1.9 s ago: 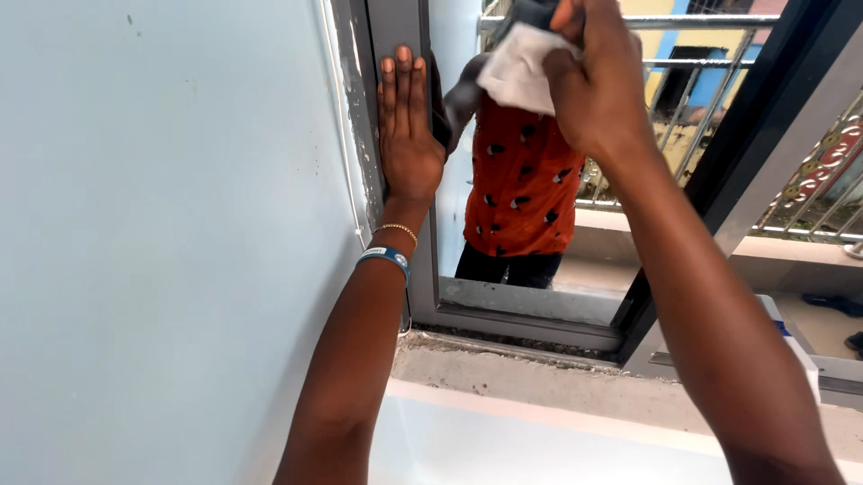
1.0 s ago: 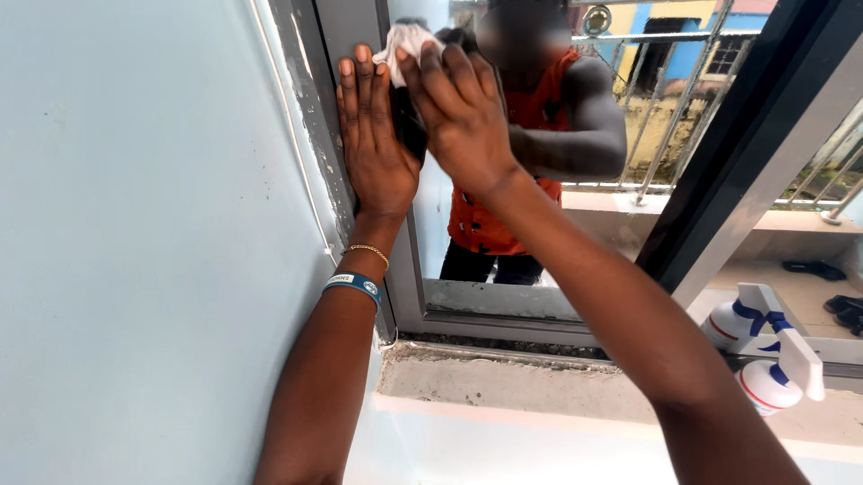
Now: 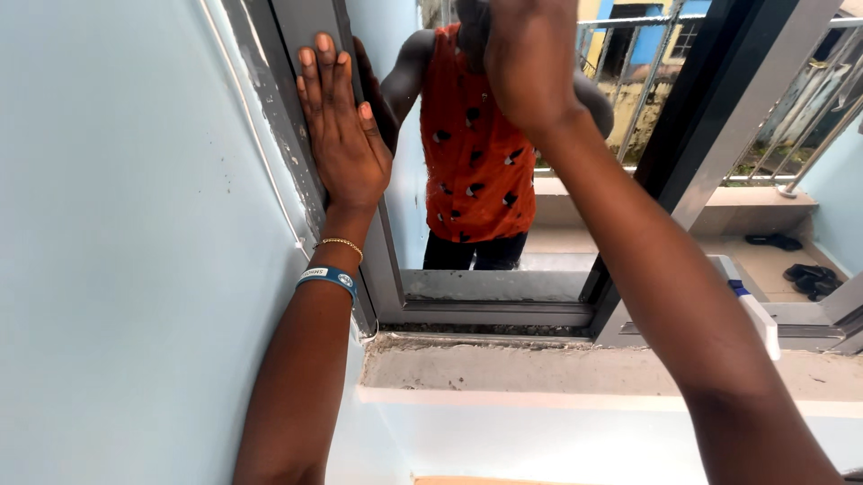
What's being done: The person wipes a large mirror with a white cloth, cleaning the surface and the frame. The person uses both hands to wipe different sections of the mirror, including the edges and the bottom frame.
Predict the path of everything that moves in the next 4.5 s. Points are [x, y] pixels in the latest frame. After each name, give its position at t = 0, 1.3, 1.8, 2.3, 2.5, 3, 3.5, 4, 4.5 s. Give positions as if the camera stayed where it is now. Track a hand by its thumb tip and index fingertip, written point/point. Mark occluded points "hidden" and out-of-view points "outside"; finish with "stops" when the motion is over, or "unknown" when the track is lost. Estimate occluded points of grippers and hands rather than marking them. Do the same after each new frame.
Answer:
white cloth: hidden [583, 32] [564, 137] [618, 93] [606, 112] outside [663, 58] [618, 165] [505, 171]
left hand: [364, 102]/[342, 57] [409, 122]/[400, 69] [416, 133]/[431, 84] [422, 136]/[424, 85] [424, 135]/[422, 83] [433, 140]/[422, 87] [417, 132]/[418, 83] [413, 126]/[392, 72] [412, 126]/[390, 74]

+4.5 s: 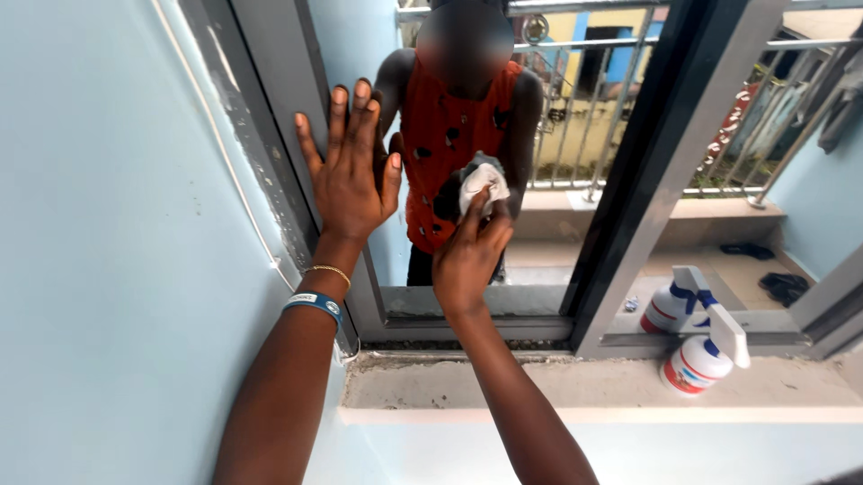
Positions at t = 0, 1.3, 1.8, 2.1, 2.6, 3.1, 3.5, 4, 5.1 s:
white cloth: [481, 190] [484, 255] [603, 153] [500, 148] [398, 170] [408, 219] [401, 258] [439, 306] [547, 280]
left hand: [391, 149]/[369, 101] [399, 151]/[370, 104] [386, 149]/[366, 102] [369, 147]/[363, 102] [361, 151]/[341, 102] [363, 164]/[352, 117] [372, 172]/[364, 128] [391, 242]/[375, 210] [517, 356]/[501, 310]
right hand: [467, 226]/[485, 188] [507, 272]/[487, 260] [594, 193]/[619, 129] [501, 187]/[509, 124] [401, 204]/[381, 166] [394, 249]/[373, 227] [405, 282]/[377, 260] [443, 307]/[436, 286] [558, 297]/[556, 267]

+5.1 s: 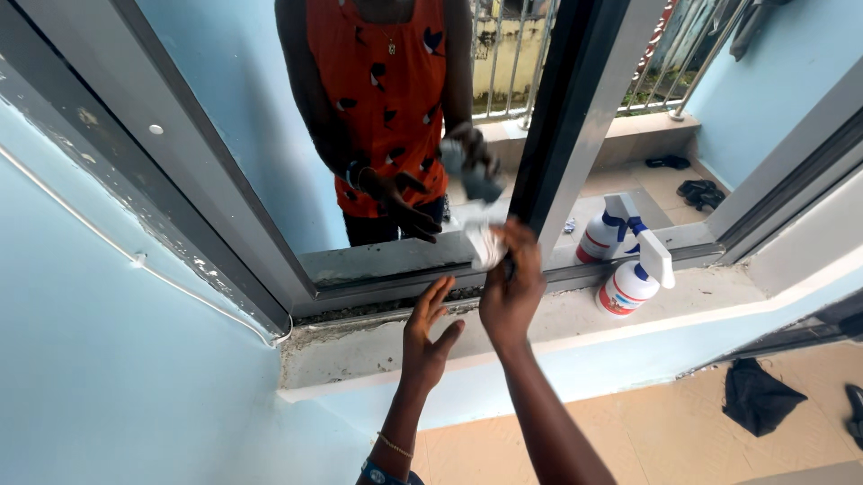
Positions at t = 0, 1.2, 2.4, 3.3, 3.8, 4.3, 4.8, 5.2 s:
white cloth: [487, 244] [499, 172] [493, 244] [466, 262] [410, 264] [422, 246] [478, 226] [405, 234]
left hand: [465, 325]/[444, 279] [458, 296]/[456, 273] [430, 309]/[432, 283] [425, 312]/[432, 291] [452, 321]/[432, 297] [439, 314]/[417, 293] [424, 312]/[420, 292] [434, 310]/[416, 290]
right hand: [500, 260]/[494, 229] [502, 206]/[485, 172] [497, 267]/[496, 236] [475, 277]/[473, 253] [430, 276]/[422, 255] [436, 260]/[428, 239] [474, 240]/[483, 215] [419, 252]/[402, 228]

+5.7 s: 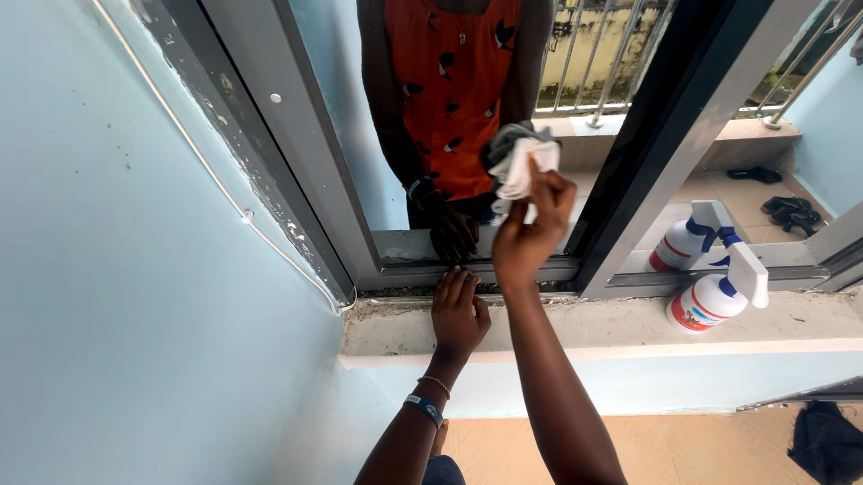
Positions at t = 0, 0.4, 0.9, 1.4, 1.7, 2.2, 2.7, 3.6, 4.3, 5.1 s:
white cloth: [527, 170] [522, 188] [470, 191] [425, 188] [469, 165] [404, 185] [359, 215] [342, 162] [340, 165] [324, 125]
left hand: [472, 297]/[474, 280] [472, 298]/[475, 281] [472, 298]/[474, 281] [471, 293]/[461, 271] [398, 268]/[369, 242] [393, 267]/[359, 251] [397, 271]/[355, 253] [395, 268]/[359, 251] stops
right hand: [525, 197]/[526, 164] [523, 211]/[523, 175] [487, 214]/[469, 183] [445, 214]/[418, 180] [473, 200]/[461, 156] [416, 208]/[384, 174] [370, 234]/[337, 216] [362, 202]/[311, 172] [326, 200]/[301, 162] [315, 168]/[286, 124]

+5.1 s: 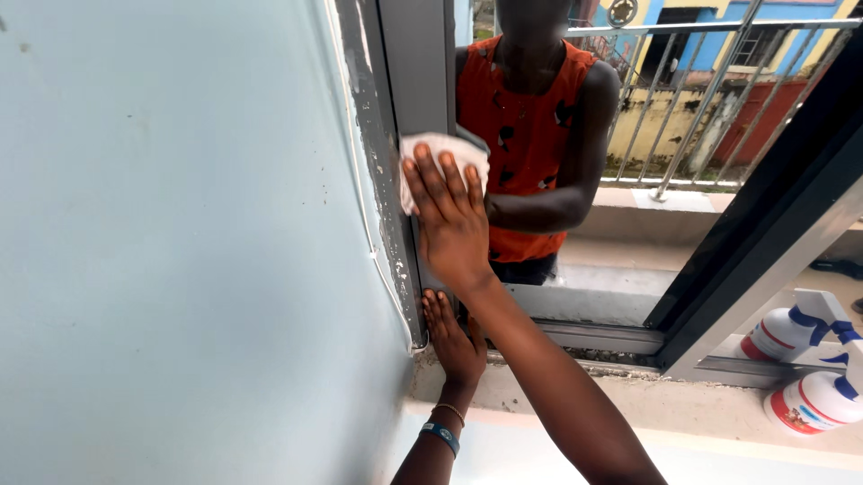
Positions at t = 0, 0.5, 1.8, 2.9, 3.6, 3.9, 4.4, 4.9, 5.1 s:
white cloth: [442, 170] [443, 138] [456, 250] [481, 315] [532, 359] [546, 380] [527, 359] [557, 313] [487, 308]
left hand: [472, 315]/[438, 292] [470, 315]/[436, 294] [477, 351]/[434, 323] [469, 363]/[444, 328] [534, 359]/[520, 335] [541, 372]/[529, 348] [511, 350]/[516, 346] [476, 338]/[466, 326] [471, 334]/[462, 325]
right hand: [425, 208]/[411, 166] [433, 177]/[418, 128] [460, 282]/[421, 257] [480, 351]/[467, 338] [559, 366]/[552, 341] [559, 377]/[561, 356] [534, 379]/[539, 356] [554, 324]/[567, 301] [502, 338]/[493, 302]

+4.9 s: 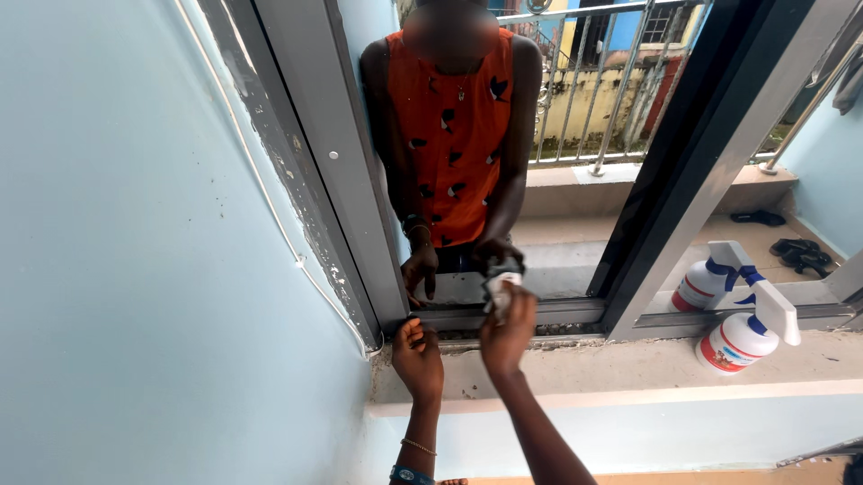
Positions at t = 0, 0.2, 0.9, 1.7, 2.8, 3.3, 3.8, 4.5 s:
white cloth: [503, 294] [436, 299] [448, 280] [506, 244] [440, 259] [431, 264] [448, 240] [440, 250]
left hand: [431, 331]/[420, 320] [424, 327]/[415, 319] [444, 341]/[429, 311] [446, 343]/[428, 304] stops
right hand: [502, 305]/[510, 281] [455, 326]/[441, 293] [465, 304]/[451, 271] [506, 272]/[506, 239] [461, 284]/[444, 252] [445, 284]/[424, 250] [465, 269]/[442, 228] [457, 275]/[434, 237]

